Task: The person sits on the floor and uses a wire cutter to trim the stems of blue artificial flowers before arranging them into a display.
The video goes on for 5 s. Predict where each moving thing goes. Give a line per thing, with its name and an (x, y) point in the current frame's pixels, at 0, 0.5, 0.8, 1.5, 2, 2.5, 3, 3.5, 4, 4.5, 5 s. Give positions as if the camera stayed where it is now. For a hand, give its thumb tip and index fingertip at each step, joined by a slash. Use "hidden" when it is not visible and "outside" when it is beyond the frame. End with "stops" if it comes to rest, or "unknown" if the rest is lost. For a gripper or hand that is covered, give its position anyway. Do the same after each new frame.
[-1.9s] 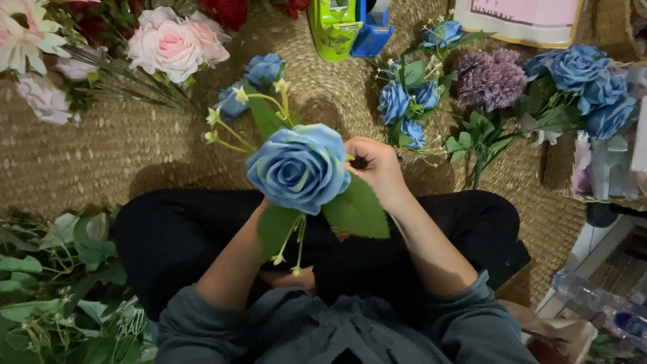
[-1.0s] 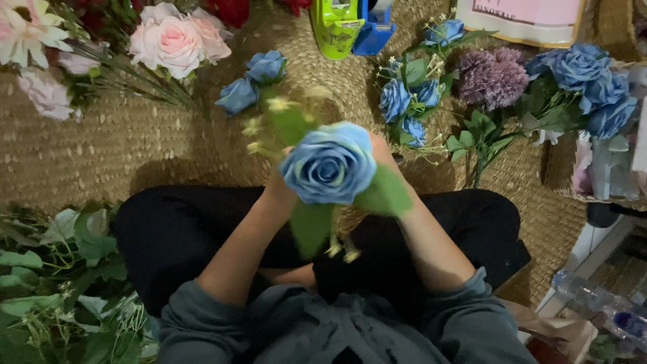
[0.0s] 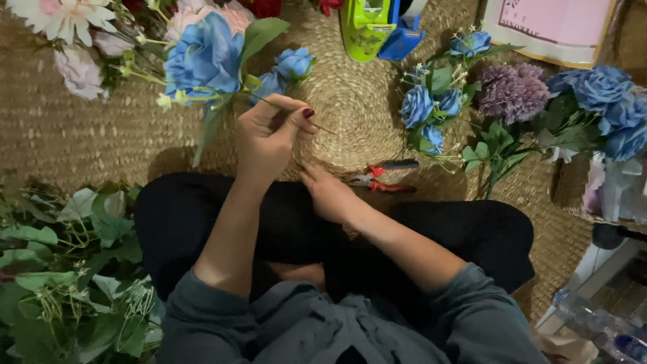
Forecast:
blue artificial rose head: (204, 59) (343, 99) (340, 110) (325, 143) (213, 82) (294, 108) (325, 127) (321, 136) (337, 168) stops
green leaf sprig with small white buds: (222, 76) (348, 115) (357, 111) (357, 123) (369, 126) (355, 134) (365, 138) (430, 95) (444, 103) (424, 112) (628, 56)
thin wire flower stem: (293, 113) (360, 163) (365, 160) (378, 154) (387, 150) (368, 153) (372, 163) (391, 122) (372, 133) (365, 151) (322, 141)
left hand: (306, 108)/(307, 111) (357, 159)/(361, 169) (287, 130)/(294, 115) (335, 161)/(333, 126) (261, 98)/(240, 73) (309, 113)/(299, 103) (340, 140)/(333, 122) (329, 153)/(315, 131) (308, 141)/(319, 114) (348, 153)/(362, 153) (315, 134)/(318, 148)
right hand: (318, 190)/(302, 170) (355, 138)/(363, 139) (358, 131)/(359, 132) (346, 160)/(354, 169) (386, 158)/(383, 154) (364, 154)/(365, 156) (365, 159)/(369, 167) (394, 121)/(397, 111) (385, 126)/(388, 105) (369, 148)/(369, 132) (511, 109)/(520, 111)

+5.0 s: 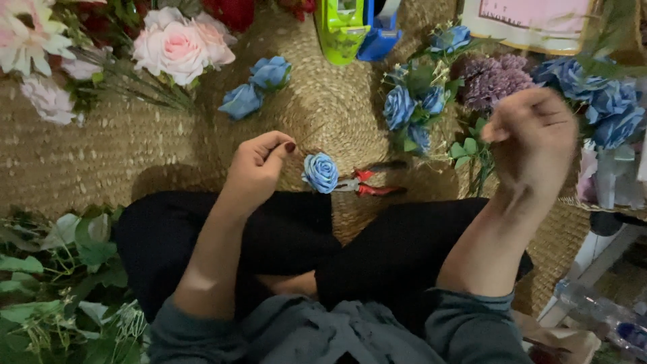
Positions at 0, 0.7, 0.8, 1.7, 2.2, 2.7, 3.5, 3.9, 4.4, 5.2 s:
blue artificial rose head: (320, 173) (320, 173) (320, 173) (320, 173) (320, 173) (316, 162) (306, 137) (305, 137) (310, 141) (300, 137)
green leaf sprig with small white buds: (602, 45) (474, 86) (455, 94) (495, 2) hidden hidden hidden hidden hidden hidden
thin wire flower stem: (299, 150) hidden hidden hidden hidden hidden (383, 134) (342, 162) (341, 162) (338, 156)
left hand: (291, 143)/(296, 157) (282, 131)/(287, 144) (280, 131)/(286, 144) (271, 122)/(281, 128) (277, 119)/(287, 123) (312, 125)/(318, 116) (317, 147)/(299, 129) (308, 138)/(304, 124) (314, 144)/(309, 130) (314, 143)/(310, 124)
right hand: (488, 106)/(496, 108) (480, 105)/(481, 77) (463, 110)/(461, 81) outside outside (287, 185)/(289, 162) (389, 137)/(379, 121) (351, 165)/(340, 160) (349, 166)/(341, 163) (348, 163)/(337, 158)

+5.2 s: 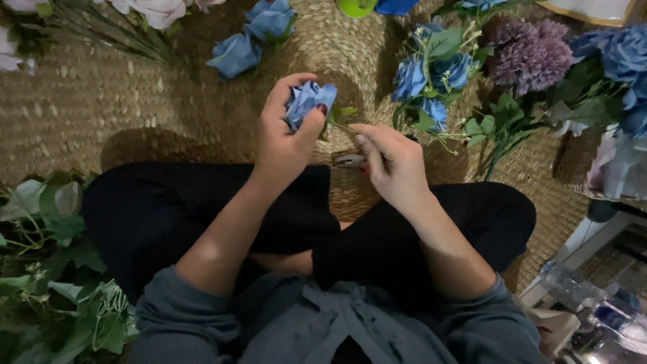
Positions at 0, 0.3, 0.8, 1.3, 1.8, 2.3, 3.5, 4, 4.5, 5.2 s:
blue artificial rose head: (309, 105) (345, 81) (330, 94) (306, 114) (308, 115) (330, 90) (279, 92) (272, 83) (278, 89) (299, 100)
thin wire flower stem: (349, 129) (371, 119) (346, 134) (339, 143) (340, 141) hidden (325, 130) (326, 130) (330, 131) (338, 132)
left hand: (324, 113)/(320, 88) (308, 121)/(314, 95) (334, 120)/(344, 118) (337, 120)/(328, 97) (327, 107)/(330, 111) (335, 132)/(342, 127) (295, 90)/(277, 58) (281, 65)/(279, 63) (288, 68)/(284, 67) (303, 89)/(292, 82)
right hand: (360, 138)/(348, 131) (378, 132)/(368, 123) (357, 143)/(351, 136) (354, 146)/(344, 140) (349, 147)/(342, 138) (350, 133)/(339, 137) (345, 141)/(331, 133) (350, 142)/(338, 138) (349, 139)/(336, 137) (350, 141)/(342, 130)

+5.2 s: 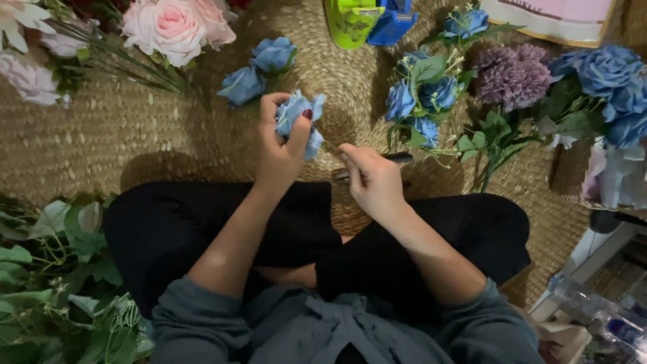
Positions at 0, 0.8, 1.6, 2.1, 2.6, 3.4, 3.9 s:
blue artificial rose head: (299, 121) (307, 182) (316, 176) (315, 184) (305, 160) (279, 147) (288, 154)
thin wire flower stem: (336, 150) (344, 157) (351, 169) (352, 169) (354, 128) (356, 53) (353, 90)
left hand: (303, 112)/(293, 106) (320, 171)/(314, 171) (330, 183)/(326, 172) (329, 187)/(329, 184) (319, 150)/(323, 148) (296, 127)/(297, 125) (299, 136)/(307, 127)
right hand: (347, 157)/(339, 147) (359, 163)/(361, 164) (363, 158)/(371, 162) (361, 166)/(370, 171) (391, 110)/(385, 98) (392, 21)/(368, 24) (399, 43)/(385, 55)

